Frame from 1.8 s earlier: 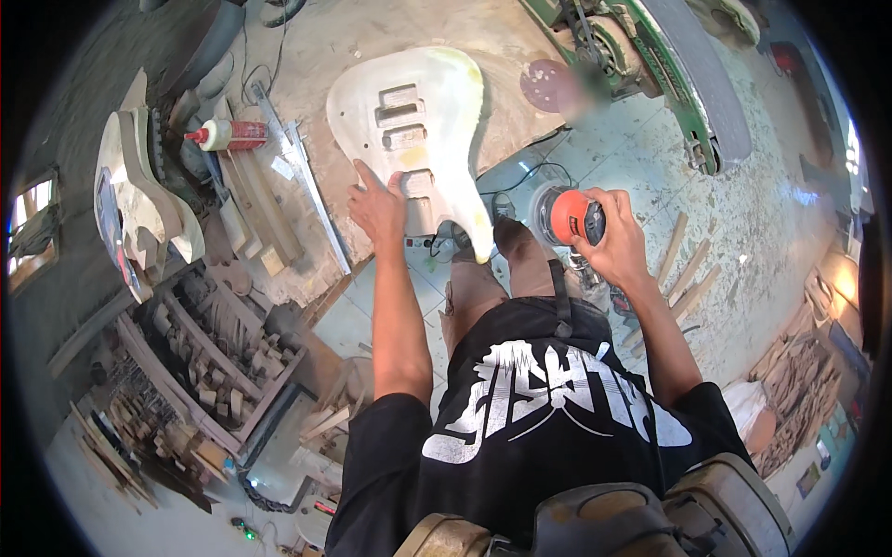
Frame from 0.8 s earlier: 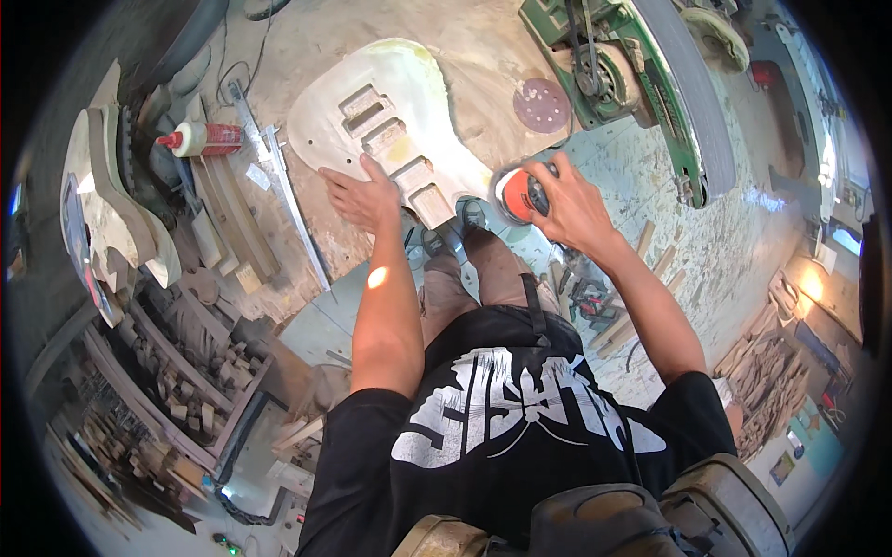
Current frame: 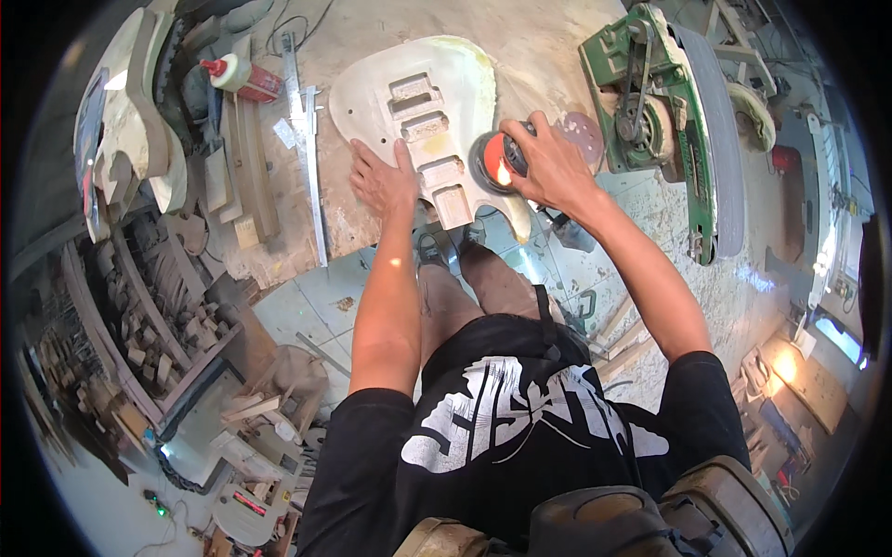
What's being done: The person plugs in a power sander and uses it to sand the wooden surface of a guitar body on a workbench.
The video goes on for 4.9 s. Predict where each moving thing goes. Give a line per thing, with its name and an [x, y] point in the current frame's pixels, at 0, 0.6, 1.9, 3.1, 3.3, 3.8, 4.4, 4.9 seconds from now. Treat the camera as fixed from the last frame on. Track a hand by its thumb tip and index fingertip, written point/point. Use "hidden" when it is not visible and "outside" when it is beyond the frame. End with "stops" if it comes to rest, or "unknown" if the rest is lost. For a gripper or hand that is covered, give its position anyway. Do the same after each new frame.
orange and black orbital sander: [500, 159] [479, 129] [467, 125] [489, 119] [497, 174] [513, 177] [521, 179] [541, 218]
left hand: [394, 142]/[345, 142] [386, 153]/[352, 143] [370, 159]/[355, 149] [389, 147]/[360, 147] stops
right hand: [518, 170]/[506, 130] [496, 138]/[480, 94] [491, 133]/[466, 91] [512, 130]/[495, 85] [521, 189]/[506, 144] [531, 186]/[523, 145] [538, 192]/[530, 150] [558, 236]/[555, 194]

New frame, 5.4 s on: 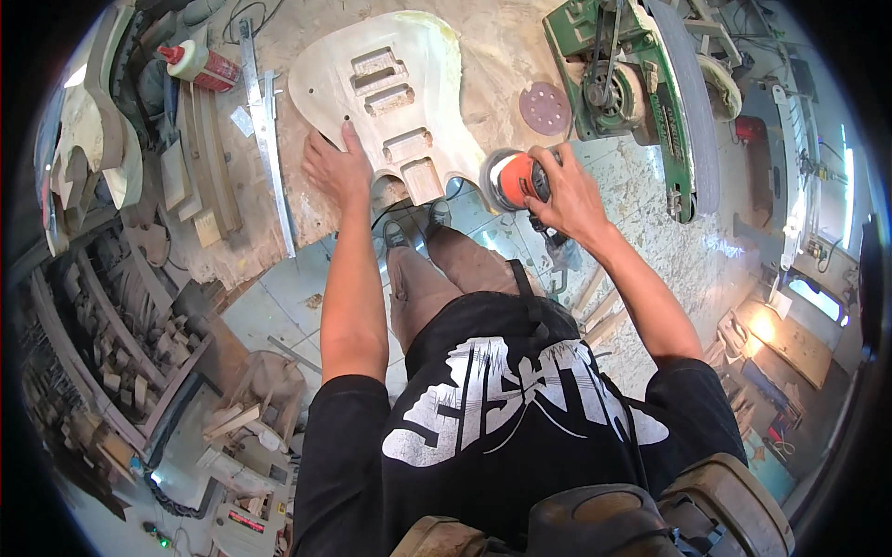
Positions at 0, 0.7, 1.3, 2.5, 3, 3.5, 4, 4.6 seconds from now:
orange and black orbital sander: [517, 180] [518, 171] [506, 183] [508, 195] [507, 183] [501, 169] [508, 166] [529, 197]
right hand: [533, 196]/[532, 154] [533, 188]/[534, 144] [524, 202]/[520, 158] [524, 216]/[522, 176] [524, 202]/[525, 160] [515, 187]/[516, 140] [525, 185]/[525, 140] [543, 218]/[547, 175]

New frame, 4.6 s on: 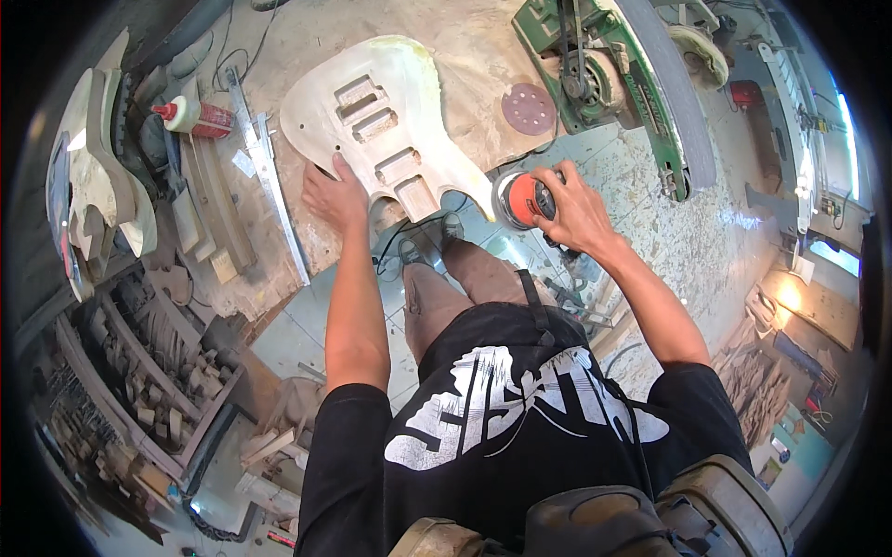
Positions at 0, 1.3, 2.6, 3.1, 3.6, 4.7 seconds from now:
orange and black orbital sander: [523, 199] [487, 164] [454, 154] [444, 130] [449, 129] [450, 119]
right hand: [539, 218]/[536, 175] [504, 177]/[493, 134] [470, 163]/[458, 124] [471, 135]/[442, 99] [478, 134]/[449, 97] [475, 128]/[447, 91]

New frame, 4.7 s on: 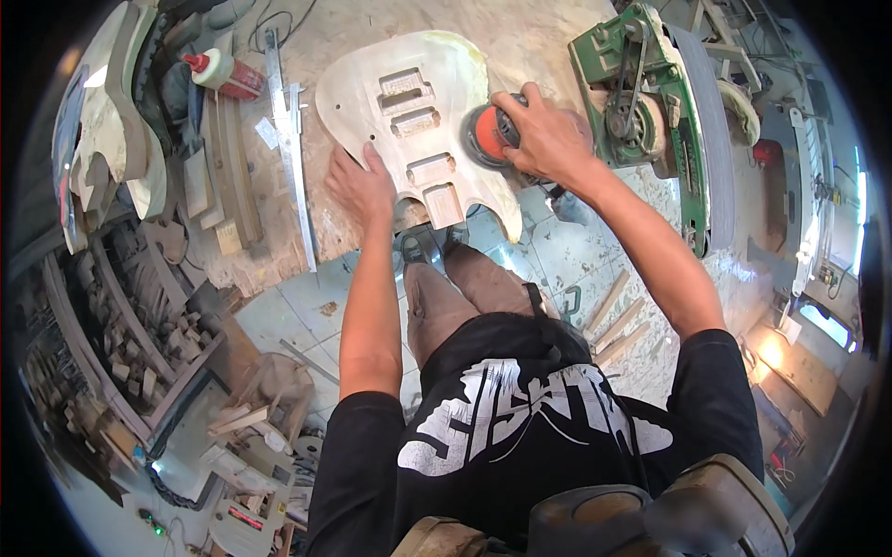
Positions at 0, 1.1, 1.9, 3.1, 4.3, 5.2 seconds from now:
orange and black orbital sander: [493, 132] [473, 116] [525, 131] [482, 105] [463, 73] [461, 81]
right hand: [515, 146]/[497, 104] [500, 126]/[479, 83] [540, 145]/[538, 101] [500, 119]/[492, 74] [483, 76]/[475, 34] [480, 84]/[474, 41]

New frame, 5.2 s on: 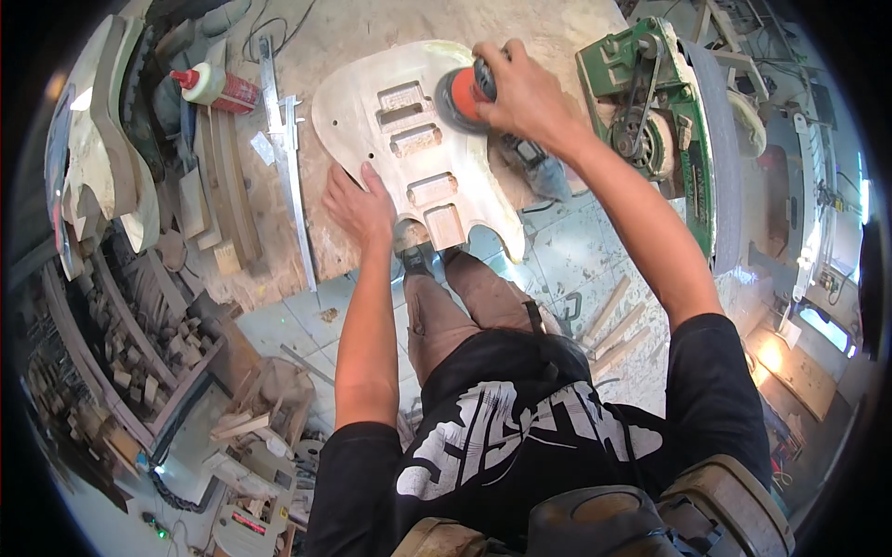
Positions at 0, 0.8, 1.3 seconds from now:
orange and black orbital sander: [467, 95] [480, 60] [464, 129]
right hand: [486, 98]/[481, 52] [495, 58]/[496, 12] [488, 141]/[467, 97]

